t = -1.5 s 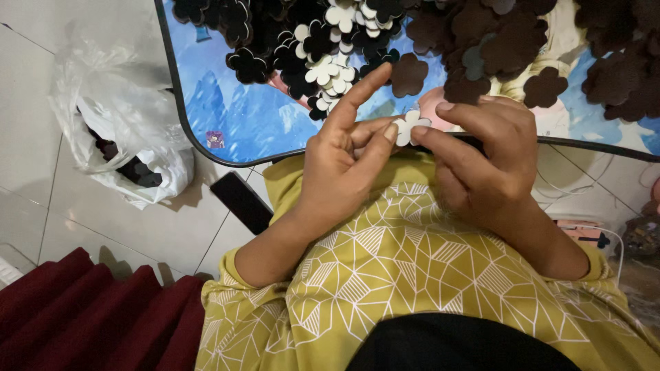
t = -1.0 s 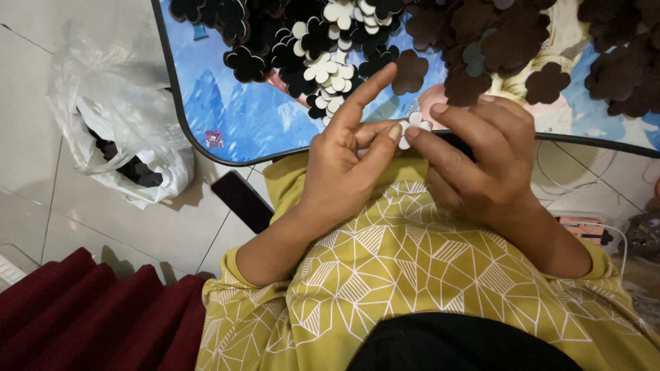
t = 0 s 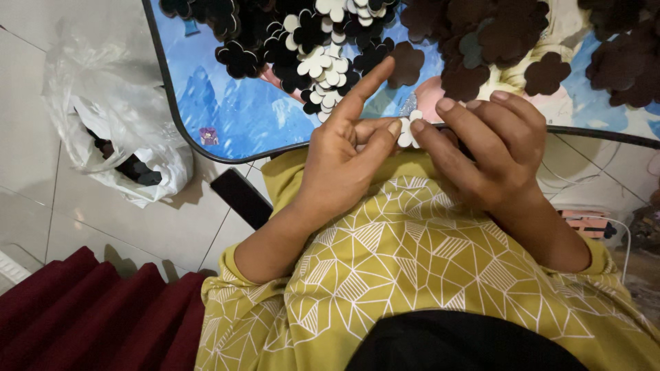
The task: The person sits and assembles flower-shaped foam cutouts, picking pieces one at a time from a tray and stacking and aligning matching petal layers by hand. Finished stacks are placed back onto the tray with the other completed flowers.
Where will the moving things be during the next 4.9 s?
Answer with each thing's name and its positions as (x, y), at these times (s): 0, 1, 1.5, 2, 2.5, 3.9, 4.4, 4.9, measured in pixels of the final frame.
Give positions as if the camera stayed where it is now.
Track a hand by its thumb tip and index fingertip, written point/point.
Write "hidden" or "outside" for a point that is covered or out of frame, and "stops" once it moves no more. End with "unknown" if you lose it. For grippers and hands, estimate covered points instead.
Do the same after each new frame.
black and white flower cutout: (409, 129) (428, 140) (489, 102) (462, 142) (425, 160) (426, 155) (423, 151) (423, 151)
brown flower cutout: (404, 64) (404, 64) (421, 70) (423, 142) (414, 152) (424, 159) (422, 154) (422, 153)
left hand: (397, 129)/(385, 63) (397, 129)/(394, 93) (413, 61)/(411, 50) (413, 130)/(430, 112) (413, 141)/(429, 99) (427, 153)/(425, 89) (416, 151)/(414, 89) (419, 152)/(414, 86)
right hand: (435, 132)/(417, 123) (454, 143)/(471, 138) (508, 109)/(549, 78) (486, 136)/(506, 100) (447, 159)/(457, 111) (442, 155)/(450, 108) (451, 149)/(468, 95) (440, 155)/(454, 101)

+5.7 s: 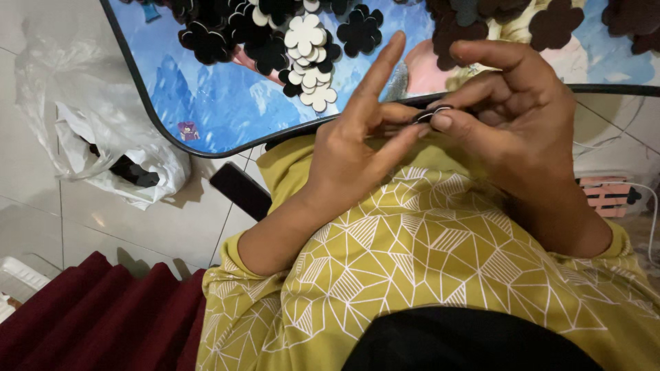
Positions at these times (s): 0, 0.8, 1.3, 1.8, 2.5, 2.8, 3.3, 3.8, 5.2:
black and white flower cutout: (431, 114) (433, 116) (289, 70) (153, 27) stops
black and white flower cutout: (304, 34) (304, 34) (304, 34) (304, 34) (304, 34) (309, 32) (306, 29) (350, 49) (383, 89)
left hand: (422, 131)/(388, 44) (408, 128)/(384, 37) (277, 85)/(247, 44) (138, 46)/(48, 2) (308, 48)/(276, 9) (312, 48)/(286, 18) (307, 44)/(290, 3) (327, 63)/(325, 27) (363, 91)/(335, 22)
right hand: (444, 119)/(465, 51) (429, 134)/(463, 32) (440, 131)/(526, 2) (533, 56)/outside (439, 96)/(441, 45) (451, 106)/(438, 64) (478, 92)/(446, 67) (451, 111)/(435, 84) (474, 102)/(450, 75)

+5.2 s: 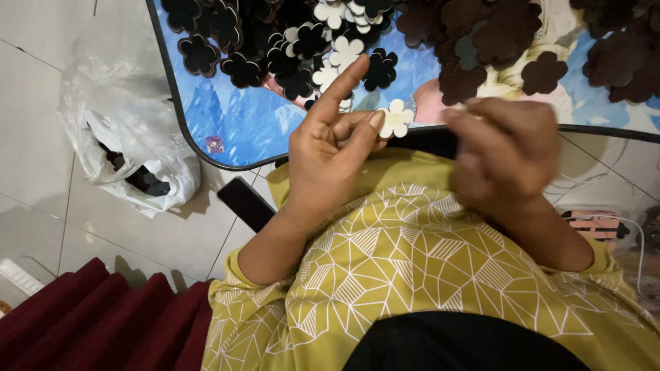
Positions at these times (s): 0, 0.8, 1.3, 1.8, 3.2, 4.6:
black and white flower cutout: (395, 118) (432, 137) (535, 85) (537, 80) (530, 87) (476, 114)
brown flower cutout: hidden hidden hidden hidden (504, 44) (429, 94)
left hand: (380, 119)/(359, 60) (418, 130)/(423, 84) (470, 78)/(473, 54) (496, 46)/(512, 15) (486, 59)/(475, 58) (419, 81)/(430, 67)
right hand: (475, 133)/(455, 110) (459, 143)/(490, 129) (558, 103)/(634, 65) (562, 95)/(636, 57) (555, 101)/(628, 63) (504, 110)/(524, 55)

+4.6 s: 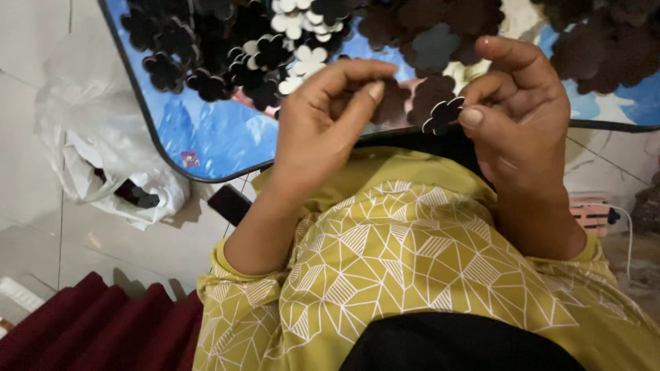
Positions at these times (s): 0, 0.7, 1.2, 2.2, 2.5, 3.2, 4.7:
black and white flower cutout: (444, 115) (398, 145) (394, 147) (391, 141) (390, 140) (392, 140) (406, 132)
brown flower cutout: (390, 101) (387, 135) (387, 138) (390, 136) (389, 135) (392, 140) (406, 132)
left hand: (378, 89)/(389, 74) (373, 135)/(375, 84) (376, 135)/(381, 86) (379, 148)/(368, 84) (379, 146)/(368, 84) (380, 146)/(370, 81) (395, 144)/(368, 78)
right hand: (467, 112)/(483, 56) (423, 141)/(434, 90) (417, 139)/(431, 89) (411, 139)/(427, 88) (407, 137)/(428, 83) (406, 139)/(428, 76) (412, 144)/(435, 78)

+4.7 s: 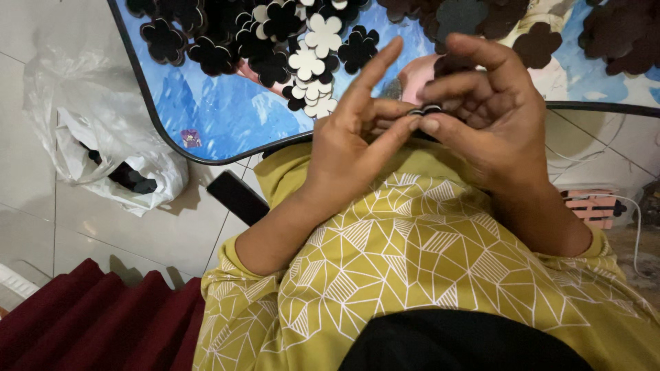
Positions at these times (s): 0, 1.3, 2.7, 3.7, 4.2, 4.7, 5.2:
black and white flower cutout: (426, 110) (428, 138) (422, 145) hidden hidden hidden hidden
brown flower cutout: (426, 110) (428, 138) (422, 147) hidden hidden hidden hidden
left hand: (414, 123)/(388, 49) (412, 158)/(401, 79) (411, 171)/(382, 77) outside outside outside outside
right hand: (432, 123)/(460, 52) (439, 149)/(449, 79) (432, 141)/(461, 78) outside outside outside outside

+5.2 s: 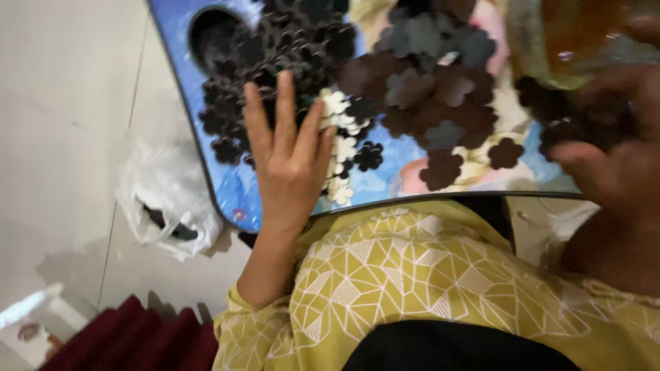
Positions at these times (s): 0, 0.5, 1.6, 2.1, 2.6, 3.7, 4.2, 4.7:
black and white flower cutout: hidden hidden (387, 188) (387, 195) (399, 202) (490, 150) (505, 154) (482, 162)
left hand: (328, 124)/(317, 102) (370, 170)/(361, 152) (375, 183)/(379, 181) (375, 185)/(382, 185) (382, 188)/(394, 188) (453, 97)/(452, 88) (431, 129)/(427, 107) (433, 193)/(426, 170)
right hand: (536, 149)/(594, 95) (521, 215)/(500, 151) (403, 197)/(385, 194) (411, 200)/(392, 192) (417, 194)/(423, 190) (509, 157)/(550, 135) (521, 163)/(566, 139) (499, 171)/(534, 144)

